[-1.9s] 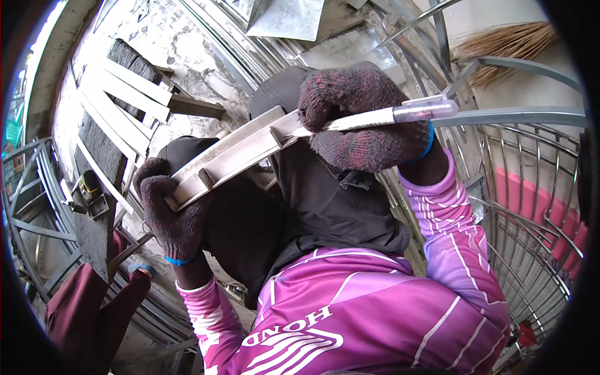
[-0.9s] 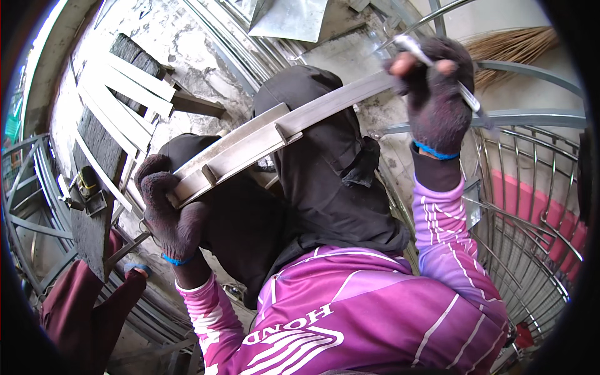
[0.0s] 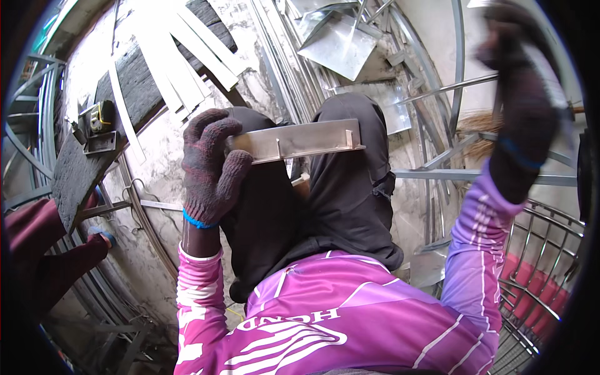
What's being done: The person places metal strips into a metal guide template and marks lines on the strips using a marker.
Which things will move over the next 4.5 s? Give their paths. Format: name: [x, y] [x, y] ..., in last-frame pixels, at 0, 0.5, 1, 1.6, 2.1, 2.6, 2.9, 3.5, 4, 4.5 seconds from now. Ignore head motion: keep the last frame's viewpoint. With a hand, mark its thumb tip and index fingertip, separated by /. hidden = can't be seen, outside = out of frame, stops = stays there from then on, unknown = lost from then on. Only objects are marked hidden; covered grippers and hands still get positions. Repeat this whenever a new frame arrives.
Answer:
white marker pen: [548, 84] [362, 147] [442, 139] [435, 147] [431, 149] [432, 154] [429, 137] [385, 143] [379, 148] [422, 117]
metal guide template with tabs: [298, 141] [293, 148] [288, 144] [287, 147] [286, 149] [288, 150] [287, 128] [291, 132] [292, 147] [295, 144]
flat metal strip: [497, 14] [299, 125] [329, 113] [317, 144] [305, 127] [312, 147] [315, 127] [328, 126] [325, 135] [320, 137]
left hand: [244, 147]/[234, 123] [225, 112]/[238, 120] [243, 168]/[221, 114] unknown
right hand: [506, 46]/[494, 21] [337, 124]/[334, 105] [416, 112]/[418, 110] [407, 121]/[409, 117] [402, 121]/[403, 118] [401, 127]/[403, 126] [399, 117]/[401, 109] [361, 146]/[365, 106] [360, 140]/[354, 115] [422, 129]/[404, 92]

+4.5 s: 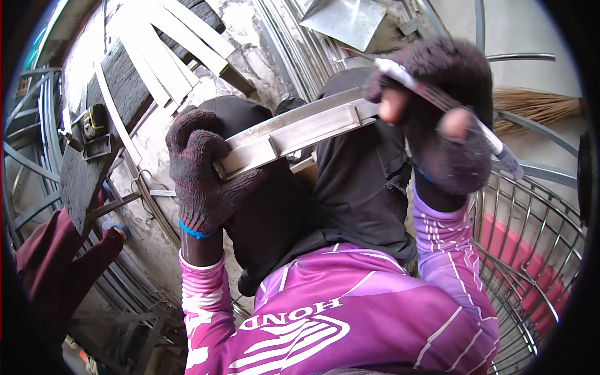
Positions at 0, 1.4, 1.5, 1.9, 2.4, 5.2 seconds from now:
white marker pen: [450, 112] [289, 162] [289, 163] [289, 163] [381, 104] [366, 26]
metal guide template with tabs: [295, 133] [288, 139] stops
flat metal strip: [323, 123] [362, 108] [363, 108] [364, 108] [303, 136] [84, 105]
left hand: [258, 165]/[222, 151] [258, 160]/[223, 147] [258, 160]/[223, 147] [259, 160]/[223, 146] [268, 164]/[226, 150] [97, 99]/[92, 99]
right hand: [450, 130]/[427, 76] [244, 181]/[233, 164] [242, 181]/[232, 164] [242, 181]/[231, 163] [325, 141]/[314, 113] [318, 9]/outside

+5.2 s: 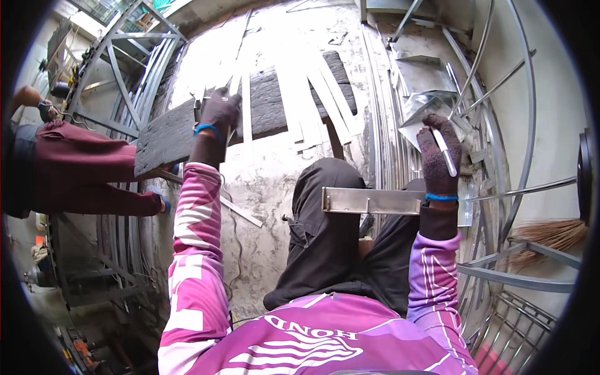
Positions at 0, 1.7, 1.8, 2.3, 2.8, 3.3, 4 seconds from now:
white marker pen: [443, 152] [437, 167] [437, 162] [480, 191] [491, 226] [491, 226] [474, 223]
metal guide template with tabs: [373, 202] [373, 202] [373, 202] [373, 202] [374, 205] [387, 203] [374, 203]
flat metal strip: [232, 94] [253, 114] stops
flat metal strip: hidden [325, 58] [330, 62] [375, 115] [403, 191] [404, 202] [412, 205]
left hand: [240, 97]/[232, 93] [360, 87]/[363, 77] [369, 90]/[372, 81] [391, 210]/[395, 186] [346, 219]/[337, 159] [358, 210]/[354, 164] [345, 208]/[339, 187]
right hand: [421, 132]/[422, 120] [422, 141]/[433, 120] [423, 140]/[436, 120] [459, 179]/[464, 169] [470, 209]/[478, 203] [470, 213]/[477, 204] [445, 219]/[465, 195]

